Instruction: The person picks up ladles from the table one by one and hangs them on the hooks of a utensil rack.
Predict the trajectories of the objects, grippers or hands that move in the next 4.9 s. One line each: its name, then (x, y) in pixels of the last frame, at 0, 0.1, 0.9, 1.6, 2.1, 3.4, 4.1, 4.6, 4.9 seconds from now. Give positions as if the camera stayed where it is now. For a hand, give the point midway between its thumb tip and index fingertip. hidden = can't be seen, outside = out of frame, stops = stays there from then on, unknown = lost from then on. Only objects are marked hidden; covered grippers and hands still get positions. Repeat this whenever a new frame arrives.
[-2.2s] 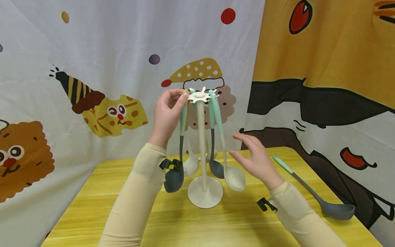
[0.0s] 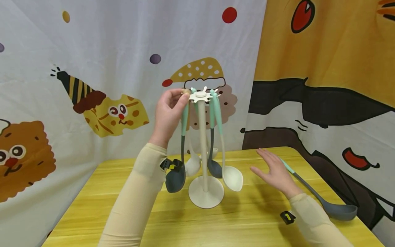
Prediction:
dark gray ladle with mint green handle: (308, 187) (308, 187) (308, 187) (308, 187) (308, 187) (308, 187) (303, 182) stops
right hand: (256, 160) (257, 160) (267, 163) (277, 165) (284, 167) (295, 173) (302, 178) (305, 180) (305, 183)

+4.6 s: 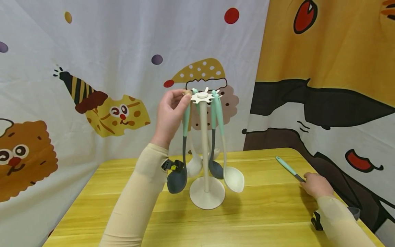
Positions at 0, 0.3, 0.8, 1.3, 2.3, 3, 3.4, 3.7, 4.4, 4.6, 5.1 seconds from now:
dark gray ladle with mint green handle: (304, 182) (304, 182) (303, 182) (302, 182) hidden (294, 175) (290, 169) (286, 167) (280, 163) (278, 161) (272, 156)

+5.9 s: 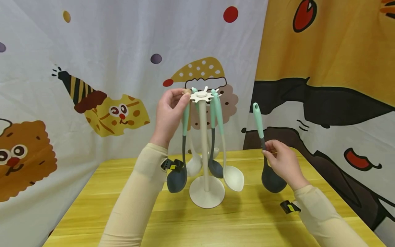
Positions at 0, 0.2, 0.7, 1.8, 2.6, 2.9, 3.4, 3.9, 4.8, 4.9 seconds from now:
dark gray ladle with mint green handle: (264, 148) (261, 146) (259, 142) (249, 139) (239, 140) (235, 141) (228, 144) (223, 146) (215, 149) (215, 149)
right hand: (267, 151) (264, 149) (261, 147) (252, 145) (240, 148) (235, 149) (229, 151) (223, 153) (216, 157) (216, 157)

